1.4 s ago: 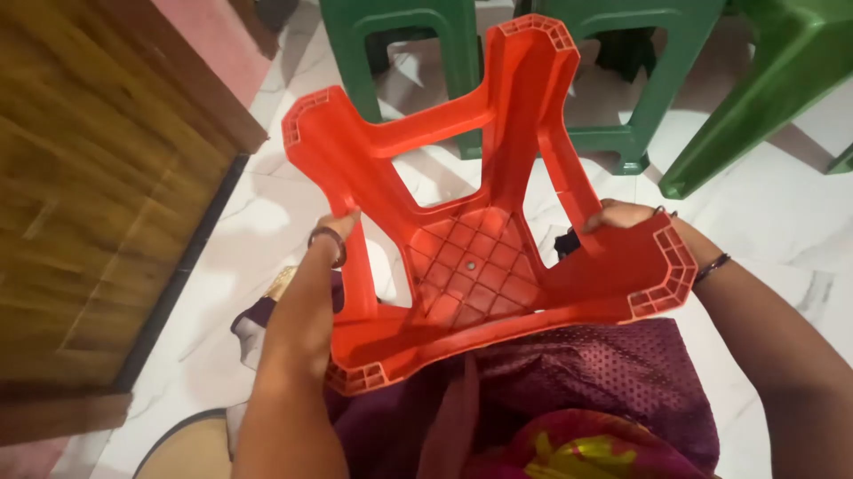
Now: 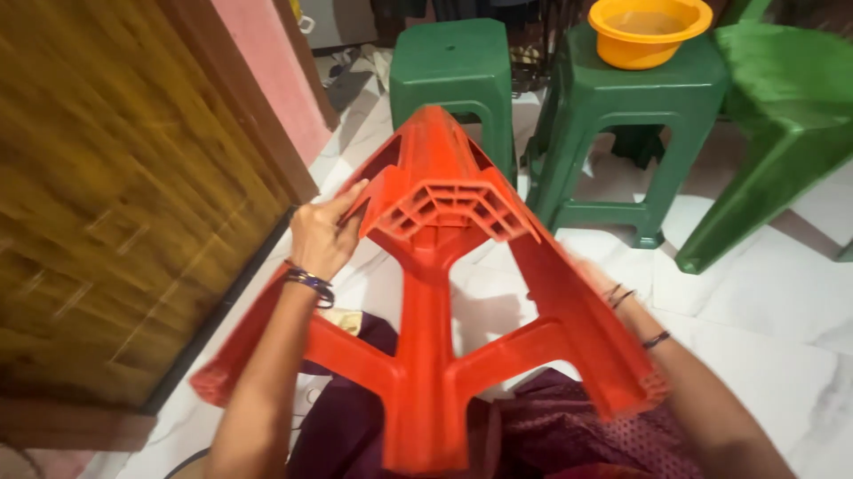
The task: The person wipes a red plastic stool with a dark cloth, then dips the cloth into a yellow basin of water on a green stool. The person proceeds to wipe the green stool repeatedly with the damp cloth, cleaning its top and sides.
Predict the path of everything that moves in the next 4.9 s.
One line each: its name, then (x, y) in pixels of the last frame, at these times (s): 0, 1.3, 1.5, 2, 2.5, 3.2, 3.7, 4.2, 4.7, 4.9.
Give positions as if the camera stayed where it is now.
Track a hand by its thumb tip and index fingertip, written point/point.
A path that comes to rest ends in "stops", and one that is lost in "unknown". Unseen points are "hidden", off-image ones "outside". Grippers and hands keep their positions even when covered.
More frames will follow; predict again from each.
red plastic stool: (429, 286) (415, 265) (410, 264) (406, 246) (423, 252) (421, 236) stops
dark cloth: hidden (528, 358) (517, 360) (506, 346) (491, 258) (486, 262) (451, 270) (457, 268) (421, 274) (459, 268)
left hand: (353, 213)/(361, 178) (309, 281)/(338, 284) (308, 286)/(334, 288) (305, 267)/(328, 269) (327, 288)/(345, 283) (397, 219)/(398, 206) (390, 208)/(404, 207) (364, 201)/(399, 212) (364, 199)/(378, 206) (358, 197)/(384, 205)
right hand: (560, 246)/(530, 260) (485, 358)/(496, 297) (479, 352)/(494, 296) (473, 324)/(489, 276) (490, 255)/(507, 218) (458, 258)/(463, 248) (427, 255)/(429, 241) (471, 238)/(473, 228) (414, 266)/(405, 253) (478, 237)/(477, 226)

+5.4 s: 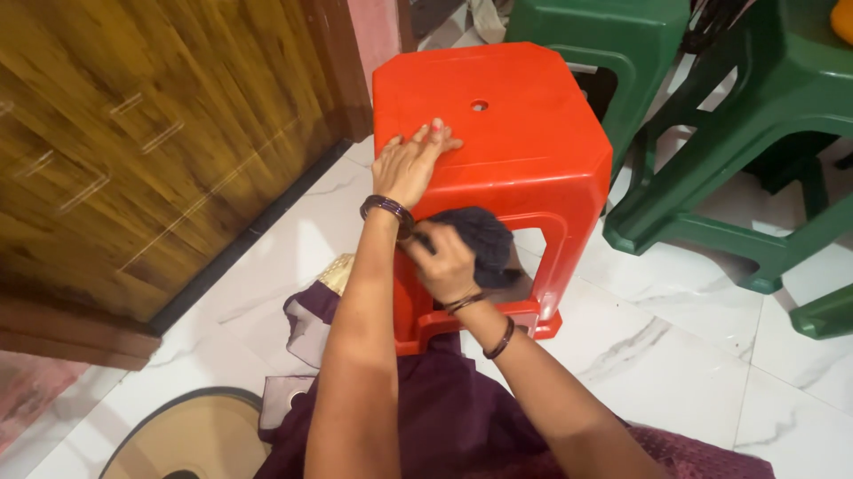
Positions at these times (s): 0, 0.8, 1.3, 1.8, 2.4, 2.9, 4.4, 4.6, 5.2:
red plastic stool: (486, 186) (457, 173) (362, 176) (357, 170) (378, 172) (392, 189) stops
dark cloth: (473, 243) (511, 216) (416, 214) (479, 218) (760, 227) (771, 240) (745, 320) (738, 341) (763, 388)
dark green plastic stool: (746, 140) (746, 140) (746, 140) (746, 140) (746, 140) (781, 156) (750, 246) (751, 265) (750, 292)
yellow plastic basin: (844, 19) (844, 19) (844, 19) (844, 19) (844, 19) (844, 19) outside outside outside
left hand: (440, 126)/(456, 145) (459, 191)/(418, 133) (358, 200)/(301, 152) (370, 163)/(316, 130) (341, 168)/(290, 155) (428, 177)/(422, 148) (711, 271)/(658, 231) (710, 291)/(656, 248) (749, 344)/(673, 288)
right hand: (412, 242)/(406, 237) (517, 196)/(522, 178) (411, 178)/(414, 157) (505, 180)/(494, 161) (791, 200)/(808, 183) outside/(839, 189) (814, 285)/(801, 279) (813, 306)/(799, 297) (850, 347)/(838, 341)

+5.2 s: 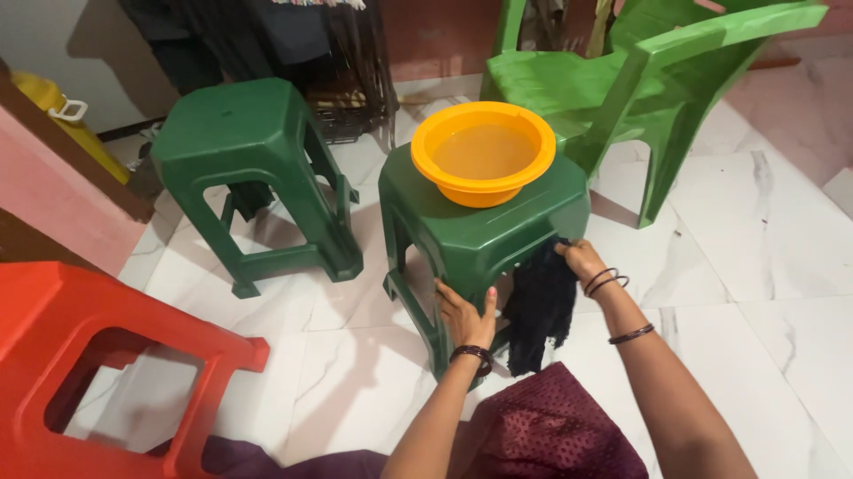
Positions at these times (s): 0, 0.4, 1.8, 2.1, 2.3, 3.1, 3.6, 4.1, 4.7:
dark cloth: (541, 306) (602, 223) (505, 204) (507, 179) (513, 127) (479, 164) (461, 176) (465, 124) (483, 176)
left hand: (493, 289)/(433, 279) (467, 282)/(419, 265) (460, 79)/(480, 60) (444, 136)/(445, 119) (428, 128)/(423, 115) (432, 169)/(425, 143) (430, 181)/(427, 154) stops
right hand: (560, 247)/(556, 246) (603, 182)/(585, 159) (547, 212)/(554, 162) (570, 94)/(559, 82) outside (494, 160)/(480, 130) (477, 208)/(473, 198) (466, 67)/(454, 47) (491, 142)/(482, 129)

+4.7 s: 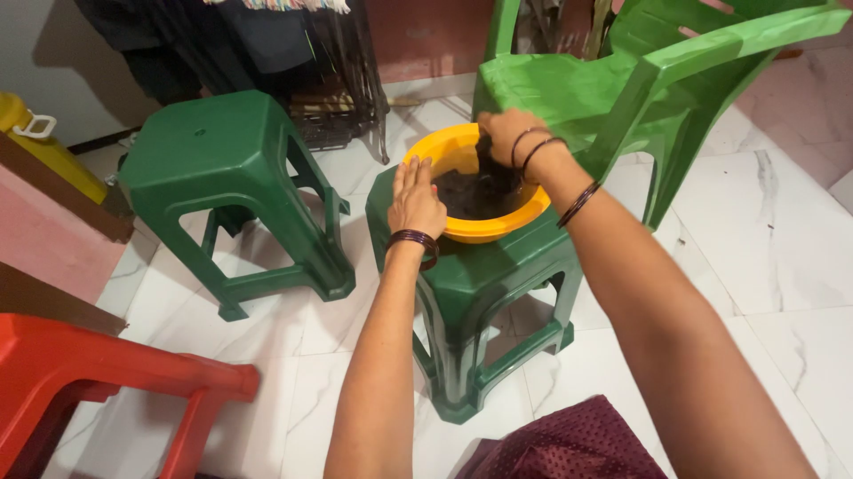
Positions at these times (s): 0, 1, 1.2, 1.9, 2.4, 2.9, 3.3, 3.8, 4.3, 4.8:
dark cloth: (486, 180) (476, 126) (468, 179) (455, 98) (460, 144) (452, 129) (455, 131) (460, 140) (469, 143) (474, 160)
left hand: (429, 191)/(426, 158) (428, 193)/(423, 159) (429, 190)/(423, 159) (481, 191)/(426, 123) (440, 93)/(437, 78) (382, 73)/(388, 85) (397, 108)/(435, 133) (478, 135)/(471, 139) (491, 156)/(477, 155) (470, 180)/(458, 147)
right hand: (494, 143)/(484, 129) (482, 61)/(478, 40) (470, 178)/(457, 153) (462, 24)/(464, 8) (493, 152)/(492, 115) (459, 132)/(453, 109) (471, 87)/(458, 85) (462, 103)/(462, 101) (484, 155)/(457, 120) (481, 172)/(477, 152)

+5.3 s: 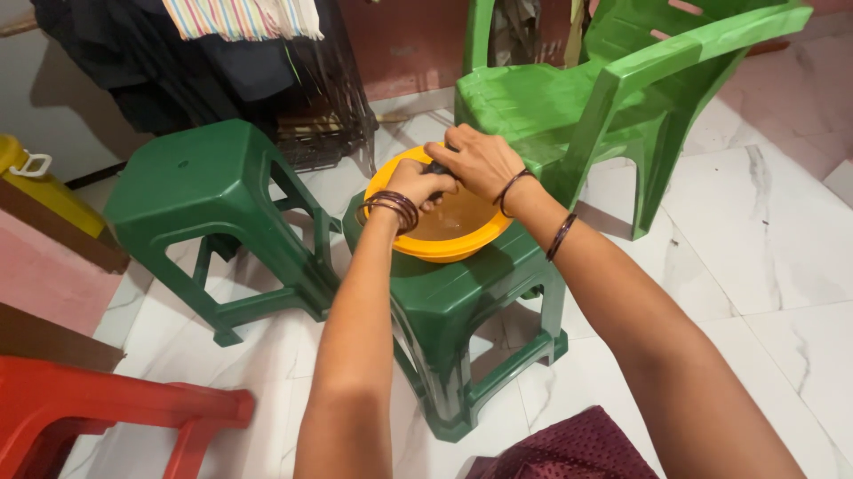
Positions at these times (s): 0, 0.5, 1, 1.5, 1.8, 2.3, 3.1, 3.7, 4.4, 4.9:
dark cloth: (437, 170) (442, 170) (421, 161) (436, 169) (436, 169) (432, 166) (431, 177) (431, 146) (433, 133) (426, 143)
left hand: (454, 186)/(442, 189) (431, 173)/(424, 161) (445, 182)/(436, 176) (441, 177)/(425, 161) (420, 163)/(415, 156) (453, 202)/(437, 186) (415, 165)/(413, 167) (403, 161)/(407, 144) (415, 164)/(413, 150) (413, 171)/(410, 151)
right hand: (445, 169)/(433, 153) (450, 178)/(451, 168) (437, 166)/(413, 144) (442, 159)/(449, 158) (446, 175)/(437, 163) (436, 157)/(429, 151) (435, 182)/(432, 175) (443, 176)/(442, 139) (473, 151)/(464, 148) (460, 167)/(451, 163)

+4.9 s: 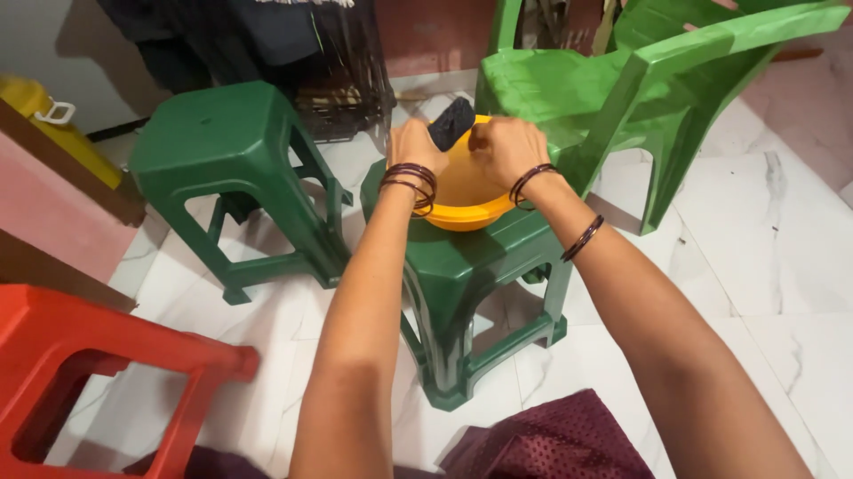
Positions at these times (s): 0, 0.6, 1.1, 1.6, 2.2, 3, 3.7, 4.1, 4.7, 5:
dark cloth: (450, 124) (384, 223) (376, 200) (403, 181) (392, 186) (348, 281) (341, 308) (381, 174) (395, 191) (389, 181)
dark green plastic stool: (467, 275) (474, 267) (472, 244) (478, 226) (477, 224) (515, 214) stops
dark green plastic stool: (236, 186) (236, 186) (236, 186) (236, 186) (236, 186) (236, 186) (236, 186) (236, 186) (170, 140) (147, 135)
yellow plastic basin: (462, 174) (470, 164) (467, 141) (477, 120) (476, 118) (515, 108) stops
left hand: (435, 153)/(433, 132) (404, 207)/(395, 208) (400, 187)/(393, 192) (426, 166)/(411, 171) (419, 173)/(411, 183) (316, 288)/(326, 278) (328, 296)/(316, 288) (288, 222)/(295, 220) (271, 173)/(268, 176) (300, 193)/(273, 199)
right hand: (484, 151)/(476, 147) (550, 204)/(554, 195) (544, 193)/(543, 178) (560, 165)/(557, 153) (556, 167)/(559, 161) (367, 269)/(351, 247) (342, 301)/(334, 288) (391, 178)/(399, 161) (401, 177)/(412, 160) (392, 169)/(403, 153)

